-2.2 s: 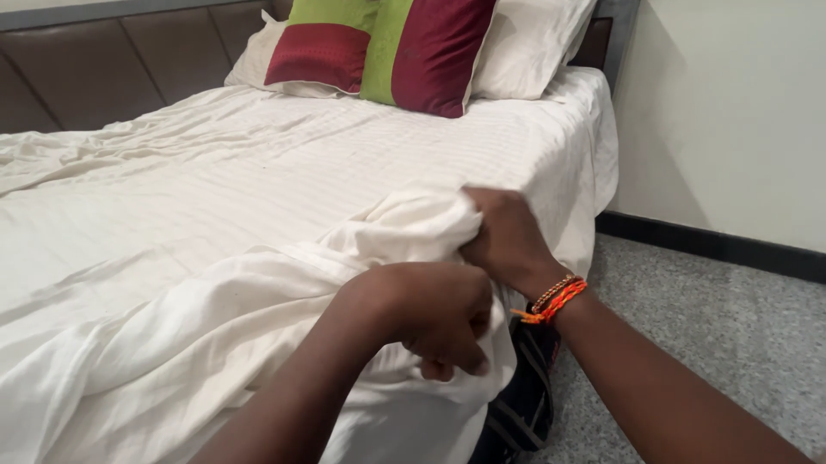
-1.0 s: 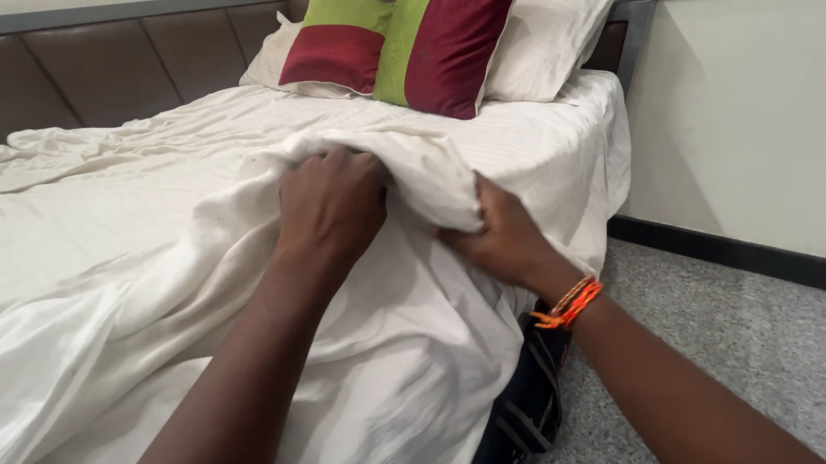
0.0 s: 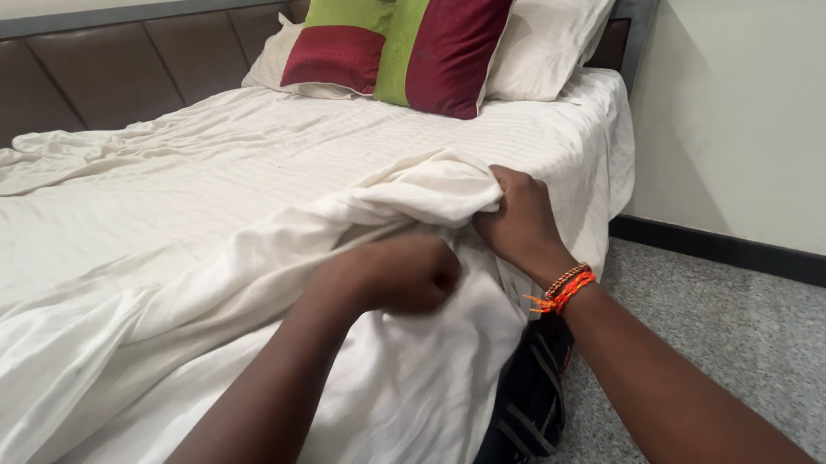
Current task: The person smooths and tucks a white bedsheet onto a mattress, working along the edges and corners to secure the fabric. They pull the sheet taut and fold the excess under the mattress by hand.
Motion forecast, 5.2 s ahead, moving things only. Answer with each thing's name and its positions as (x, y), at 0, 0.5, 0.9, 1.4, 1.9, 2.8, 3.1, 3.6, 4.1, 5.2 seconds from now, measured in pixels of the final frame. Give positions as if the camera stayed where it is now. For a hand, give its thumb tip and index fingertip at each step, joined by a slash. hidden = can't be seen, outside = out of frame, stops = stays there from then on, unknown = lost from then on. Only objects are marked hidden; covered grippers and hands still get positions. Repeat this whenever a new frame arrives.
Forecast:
white bedsheet: (277, 251) (279, 249) (287, 249) (265, 238) (297, 243) (297, 250) (302, 249) (314, 241) (310, 242) (302, 241)
left hand: (439, 300)/(434, 303) (434, 246)/(425, 226) (481, 194)/(468, 211) (363, 173)/(372, 210) (477, 278)/(489, 205) (459, 242)/(439, 237) (460, 242)/(438, 238) (461, 245)/(438, 236) (460, 242)/(438, 235) (457, 231)/(429, 225)
right hand: (471, 206)/(472, 185) (445, 234)/(466, 183) (467, 241)/(477, 196) (495, 248)/(505, 215) (504, 260)/(496, 222) (512, 260)/(499, 258) (528, 285)/(539, 272) (555, 274)/(564, 276) (565, 280)/(570, 264) (553, 220)/(535, 207)

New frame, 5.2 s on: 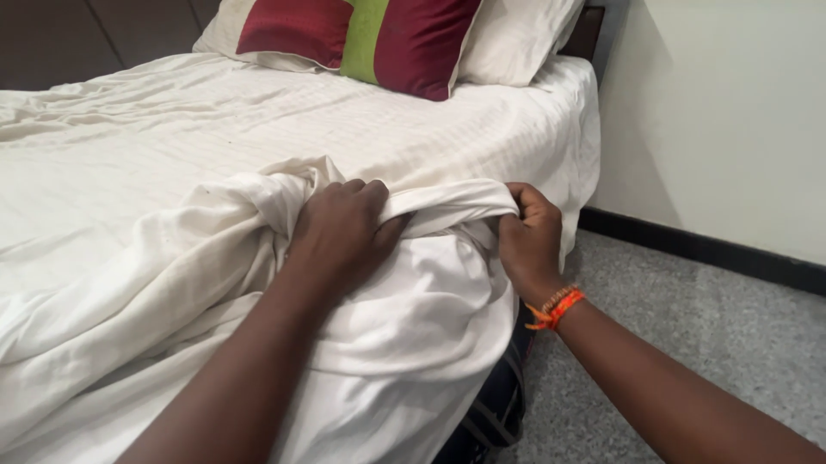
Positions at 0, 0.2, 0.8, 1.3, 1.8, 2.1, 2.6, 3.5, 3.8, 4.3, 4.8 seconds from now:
white bedsheet: (232, 232) (230, 236) (212, 243) (207, 232) (196, 232) (208, 236) (214, 231) (300, 182) (304, 168) (304, 171) (308, 175)
left hand: (408, 224)/(379, 217) (404, 211)/(376, 198) (401, 207)/(375, 194) (373, 161)/(366, 166) (413, 178)/(368, 173) (413, 182)/(372, 175) (397, 178)/(374, 177) (455, 160)/(430, 135) (453, 155)/(423, 142) (450, 144)/(418, 135) (448, 146)/(415, 146)
right hand: (509, 213)/(492, 199) (490, 196)/(482, 199) (433, 181)/(440, 183) (428, 165)/(441, 169) (427, 150)/(438, 156) (426, 159)/(437, 161) (430, 159)/(436, 167) (439, 142)/(449, 151) (477, 144)/(489, 144) (459, 123)/(463, 124) (449, 131)/(454, 136)

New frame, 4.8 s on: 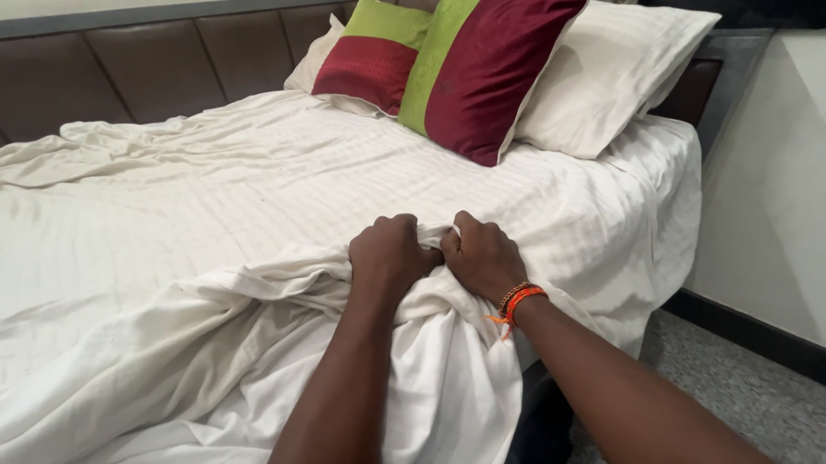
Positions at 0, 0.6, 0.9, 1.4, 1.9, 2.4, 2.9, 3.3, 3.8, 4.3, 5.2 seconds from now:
white bedsheet: (284, 271) (280, 270) (281, 269) (280, 269) (291, 271) (297, 265) (299, 262) (295, 256) (306, 245) (298, 247) (312, 239)
left hand: (445, 250)/(410, 244) (444, 252)/(411, 250) (440, 255)/(410, 248) (440, 251)/(411, 246) (440, 247)/(414, 236) (427, 235)/(410, 235) (413, 221)/(410, 229) (413, 223)/(407, 226) (419, 225)/(409, 223) (416, 226)/(400, 220) (424, 221)/(402, 217)
right hand: (451, 231)/(461, 234) (449, 231)/(460, 236) (449, 231)/(460, 235) (452, 231)/(461, 232) (458, 226)/(470, 222) (519, 268)/(526, 261) (493, 306)/(538, 332) (501, 277)/(523, 295) (499, 276)/(526, 289) (511, 251)/(533, 264) (500, 217)/(519, 228)

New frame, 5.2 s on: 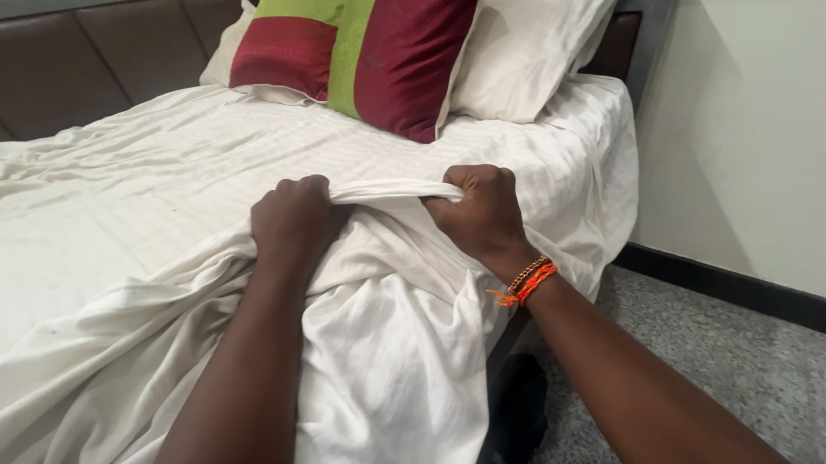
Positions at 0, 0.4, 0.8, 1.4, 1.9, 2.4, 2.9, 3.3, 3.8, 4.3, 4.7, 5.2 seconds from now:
white bedsheet: (213, 245) (235, 242) (270, 250) (284, 236) (240, 248) (287, 248) (262, 241) (258, 243) (226, 244) (213, 250) (201, 256) (195, 258)
left hand: (347, 205)/(323, 205) (381, 230)/(378, 178) (420, 238)/(392, 218) (435, 250)/(403, 221) (345, 222)/(331, 211) (454, 309)/(442, 237) (374, 213)/(381, 201) (434, 278)/(383, 226) (421, 231)/(369, 229) (344, 185)/(345, 149) (316, 192)/(324, 186) (330, 199)/(328, 181)
right hand: (420, 189)/(444, 198) (423, 199)/(436, 198) (443, 215)/(458, 213) (498, 238)/(500, 237) (452, 235)/(467, 232) (467, 204)/(475, 194) (443, 294)/(425, 227) (437, 223)/(450, 208) (437, 257)/(426, 216) (466, 157)/(476, 148) (425, 240)/(436, 181) (420, 212)/(430, 160)

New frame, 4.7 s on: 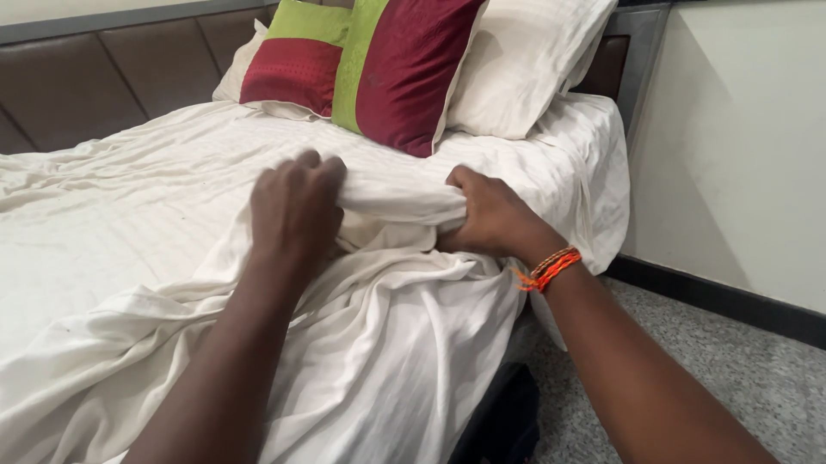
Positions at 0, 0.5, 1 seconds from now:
white bedsheet: (219, 258) (214, 260) (201, 265)
left hand: (329, 202)/(337, 197) (342, 209)/(341, 192) (339, 156)/(325, 140)
right hand: (430, 252)/(442, 195) (426, 224)/(437, 175) (388, 219)/(421, 183)

